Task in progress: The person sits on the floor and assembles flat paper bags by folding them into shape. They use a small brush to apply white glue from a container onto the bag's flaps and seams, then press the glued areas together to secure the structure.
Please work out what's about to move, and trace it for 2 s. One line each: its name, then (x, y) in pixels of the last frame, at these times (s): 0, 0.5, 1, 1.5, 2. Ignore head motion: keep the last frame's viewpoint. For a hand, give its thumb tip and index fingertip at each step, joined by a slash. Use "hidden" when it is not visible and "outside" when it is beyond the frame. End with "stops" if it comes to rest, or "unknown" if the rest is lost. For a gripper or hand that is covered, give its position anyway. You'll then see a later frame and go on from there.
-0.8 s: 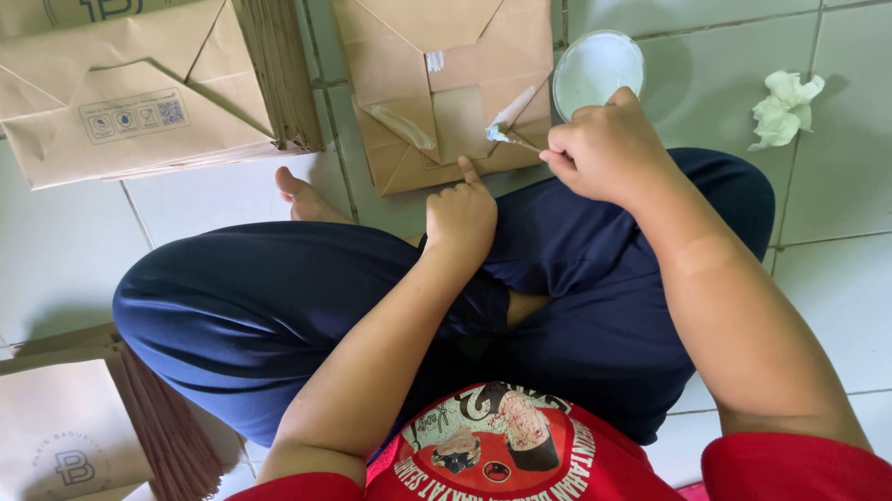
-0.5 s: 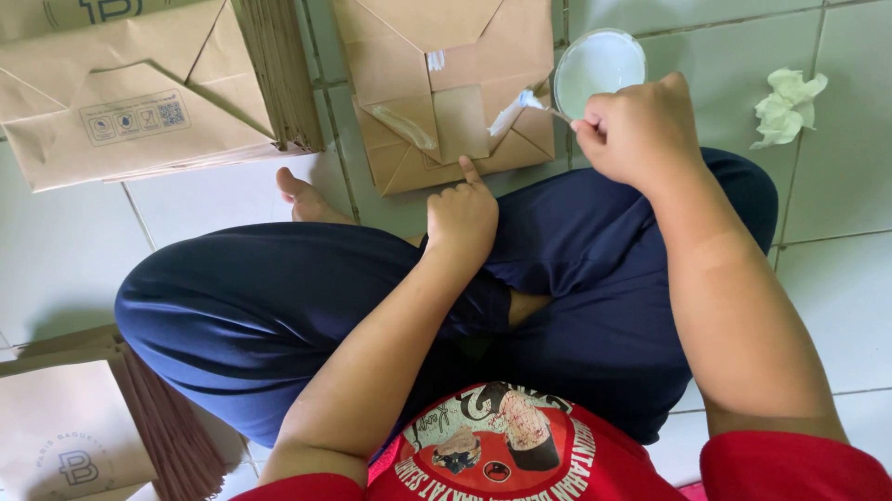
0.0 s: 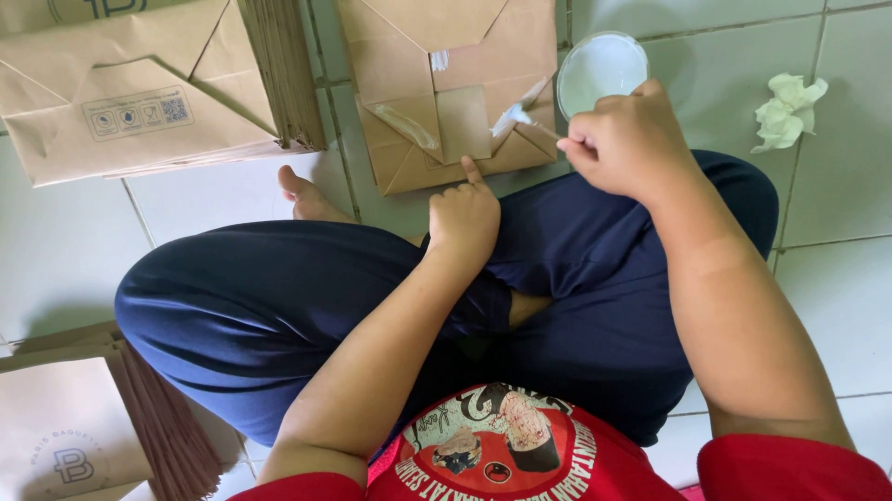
small glue brush: (538, 127) (554, 113) (526, 135) (573, 88) (650, 90)
right hand: (565, 140)/(597, 159) (587, 124)/(611, 142) (564, 137)/(590, 156) (613, 103)/(632, 125) (674, 97)/(673, 115)

